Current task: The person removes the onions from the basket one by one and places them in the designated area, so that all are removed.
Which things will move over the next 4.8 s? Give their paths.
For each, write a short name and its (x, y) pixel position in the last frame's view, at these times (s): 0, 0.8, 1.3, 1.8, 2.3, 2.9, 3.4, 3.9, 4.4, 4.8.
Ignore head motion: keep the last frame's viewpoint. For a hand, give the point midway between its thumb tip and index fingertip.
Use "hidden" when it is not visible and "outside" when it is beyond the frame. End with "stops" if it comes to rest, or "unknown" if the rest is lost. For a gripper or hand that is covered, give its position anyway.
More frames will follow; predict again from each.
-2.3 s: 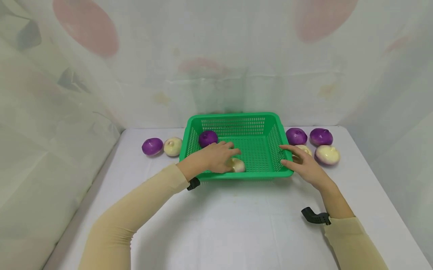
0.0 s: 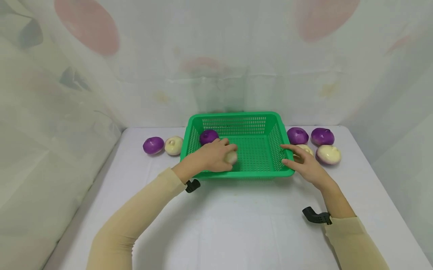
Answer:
white onion with purple tinge: (228, 157) (213, 151) (199, 149) (182, 148) (170, 149) (168, 157) (162, 160) (154, 161) (149, 162) (149, 162)
left hand: (229, 158) (213, 153) (198, 151) (181, 149) (169, 150) (168, 157) (162, 160) (152, 161) (148, 162) (148, 160)

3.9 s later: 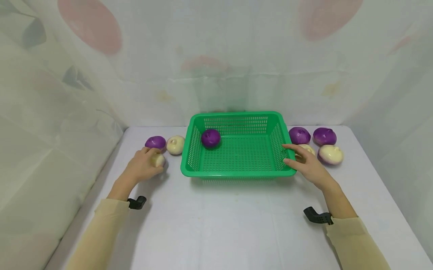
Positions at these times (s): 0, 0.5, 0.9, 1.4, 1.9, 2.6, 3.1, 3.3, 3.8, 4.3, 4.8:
white onion with purple tinge: (156, 160) (151, 162) (150, 162) (149, 163) stops
left hand: (154, 160) (150, 161) (150, 159) (148, 156) (151, 143) (175, 130) (188, 125) (193, 123) (205, 119) (210, 122) (214, 125)

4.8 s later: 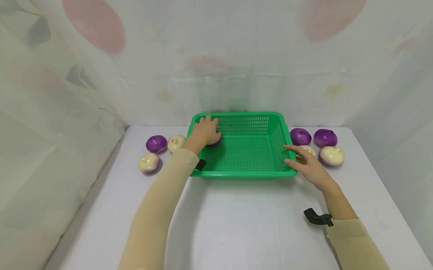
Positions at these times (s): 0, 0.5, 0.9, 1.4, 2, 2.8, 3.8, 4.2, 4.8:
purple onion: (212, 138) (212, 138) (213, 138) (214, 138) (217, 133) (215, 127) (196, 127) (183, 129) (172, 135)
left hand: (215, 125) (216, 131) (216, 134) (219, 136) (223, 132) (220, 129) (199, 128) (185, 131) (173, 135)

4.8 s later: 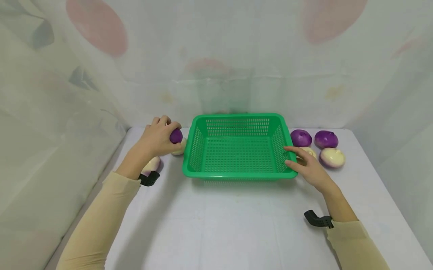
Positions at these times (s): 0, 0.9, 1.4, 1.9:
purple onion: (173, 136) (172, 153) (174, 158) (175, 162)
left hand: (174, 136) (172, 152) (177, 160) (178, 163)

